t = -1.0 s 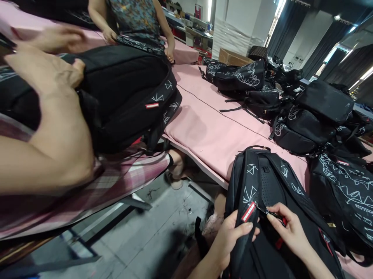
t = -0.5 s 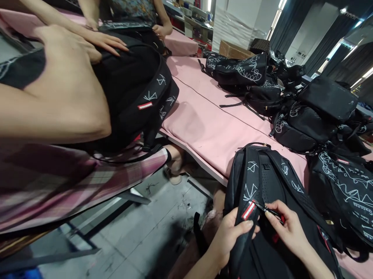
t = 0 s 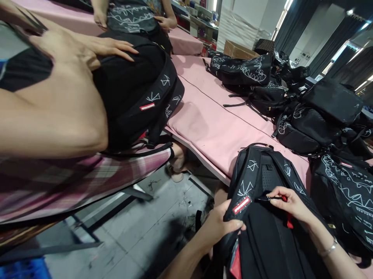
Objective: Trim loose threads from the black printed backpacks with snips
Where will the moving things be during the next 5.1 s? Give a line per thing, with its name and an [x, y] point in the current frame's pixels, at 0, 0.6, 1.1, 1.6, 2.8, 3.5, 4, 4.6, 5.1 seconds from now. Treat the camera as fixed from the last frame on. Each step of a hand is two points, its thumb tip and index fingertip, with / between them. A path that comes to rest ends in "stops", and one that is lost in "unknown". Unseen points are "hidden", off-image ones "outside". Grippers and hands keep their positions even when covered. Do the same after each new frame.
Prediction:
black printed backpack: [271, 215] [266, 210] [265, 208] [266, 208] [267, 208] [271, 204] [279, 211] [286, 218] [277, 207]
red-handled thread snips: [271, 199] [260, 188] [256, 190] [253, 196] [253, 191] [266, 201] [260, 218] [282, 222] [265, 209]
left hand: [245, 225]/[245, 210] [237, 222]/[240, 212] [237, 222]/[241, 213] [241, 221]/[243, 211] [243, 217]/[243, 208] [243, 205]/[242, 188] [235, 198]/[234, 205] [250, 203]/[242, 193] [228, 224]/[228, 230]
right hand: [270, 201]/[268, 199] [257, 193]/[254, 191] [254, 196]/[251, 194] [249, 202]/[246, 200] [255, 193]/[249, 190] [271, 206]/[269, 197] [268, 227]/[263, 213] [273, 218]/[270, 208] [255, 215]/[254, 214]

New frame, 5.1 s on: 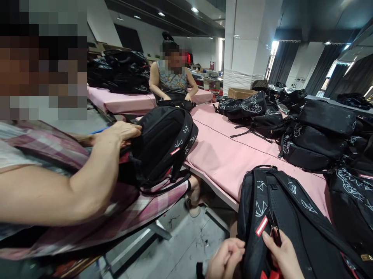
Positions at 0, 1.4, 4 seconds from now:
black printed backpack: [286, 226] [277, 219] [287, 252]
red-handled thread snips: [274, 229] [252, 182] hidden
left hand: [238, 245]/[239, 253] [233, 182]/[237, 183] [220, 225]/[216, 209]
right hand: [262, 234]/[264, 237] [251, 183]/[251, 180] outside

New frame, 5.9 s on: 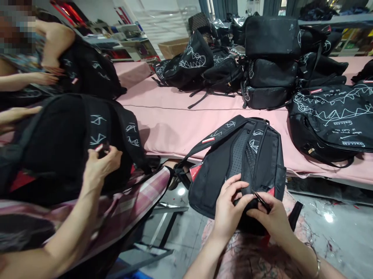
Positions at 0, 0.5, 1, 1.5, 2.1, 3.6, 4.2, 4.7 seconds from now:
red-handled thread snips: [262, 202] [264, 193] [257, 196] [251, 220] [253, 224] [266, 188] [262, 190] [265, 201]
left hand: [249, 194]/[248, 187] [239, 193]/[241, 197] [240, 193]/[244, 198] [253, 185]/[243, 185] [242, 174]/[239, 179] [245, 177]/[242, 184] [245, 176]/[240, 184] [240, 166]/[239, 168]
right hand: [246, 211]/[248, 200] [261, 200]/[258, 191] [264, 197]/[259, 194] [257, 221]/[252, 210] [267, 223]/[253, 201] [271, 190]/[267, 186] [271, 191]/[267, 189] [265, 197]/[260, 193]

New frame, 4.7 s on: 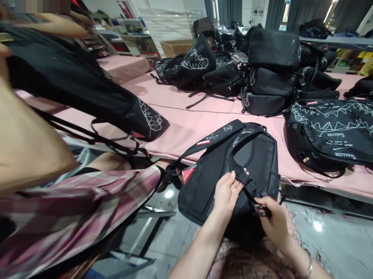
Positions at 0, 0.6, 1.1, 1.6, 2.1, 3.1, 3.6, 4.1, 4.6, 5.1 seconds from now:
red-handled thread snips: [260, 209] [257, 197] [256, 200] [267, 198] [268, 205] [271, 200] [268, 193] [266, 190] [265, 189] [271, 201]
left hand: [237, 171]/[235, 174] [247, 197]/[248, 187] [244, 187]/[239, 199] [250, 201]/[245, 203] [251, 198]/[246, 206] [255, 203]/[248, 206] [256, 208]/[251, 211] [258, 206]/[253, 209] [261, 204]/[255, 206] [253, 192]/[240, 200]
right hand: [261, 205]/[256, 201] [250, 200]/[253, 202] [249, 202]/[254, 205] [260, 200]/[260, 193] [272, 209]/[266, 206] [271, 203]/[267, 202] [269, 196]/[267, 196] [268, 192]/[270, 194] [268, 188]/[267, 189] [274, 206]/[270, 198]

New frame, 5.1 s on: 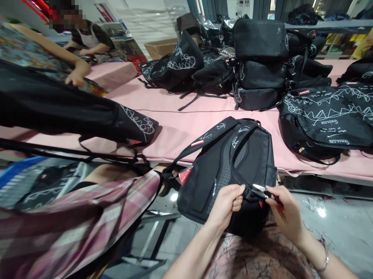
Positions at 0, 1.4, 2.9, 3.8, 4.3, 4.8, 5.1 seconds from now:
black printed backpack: [228, 174] [230, 173] [229, 176] [225, 179] [226, 176] [229, 171] [237, 151]
red-handled thread snips: [267, 194] [261, 190] [246, 196] [283, 157] [308, 159] [274, 151] [299, 137]
left hand: [248, 187]/[237, 196] [243, 195]/[245, 192] [235, 190]/[235, 194] [225, 175]/[228, 172] [243, 184]/[251, 178] [204, 154]/[199, 153] [201, 151]/[196, 139]
right hand: [270, 198]/[266, 191] [253, 191]/[258, 197] [251, 193]/[254, 196] [286, 152]/[279, 155] [313, 150]/[305, 155] [271, 149]/[269, 152] [290, 136]/[286, 132]

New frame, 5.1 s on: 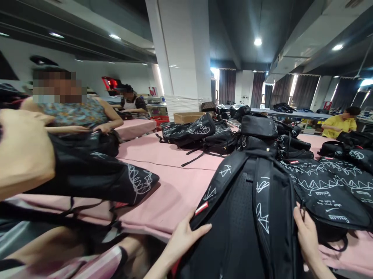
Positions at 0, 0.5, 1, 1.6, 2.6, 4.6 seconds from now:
black printed backpack: [245, 225] [246, 204] [243, 207] [245, 214] [248, 214] [258, 211]
red-handled thread snips: [303, 211] [303, 226] [303, 211] [312, 241] [289, 156] [274, 192]
left hand: [210, 223]/[204, 207] [225, 195]/[223, 183] [261, 207]/[250, 193] [261, 233]/[260, 201] [282, 260]/[275, 245] [257, 180]/[258, 185]
right hand: [295, 209]/[290, 203] [296, 220]/[298, 200] [292, 204]/[293, 181] [284, 235]/[298, 201] [284, 148]/[285, 162] [276, 201]/[273, 195]

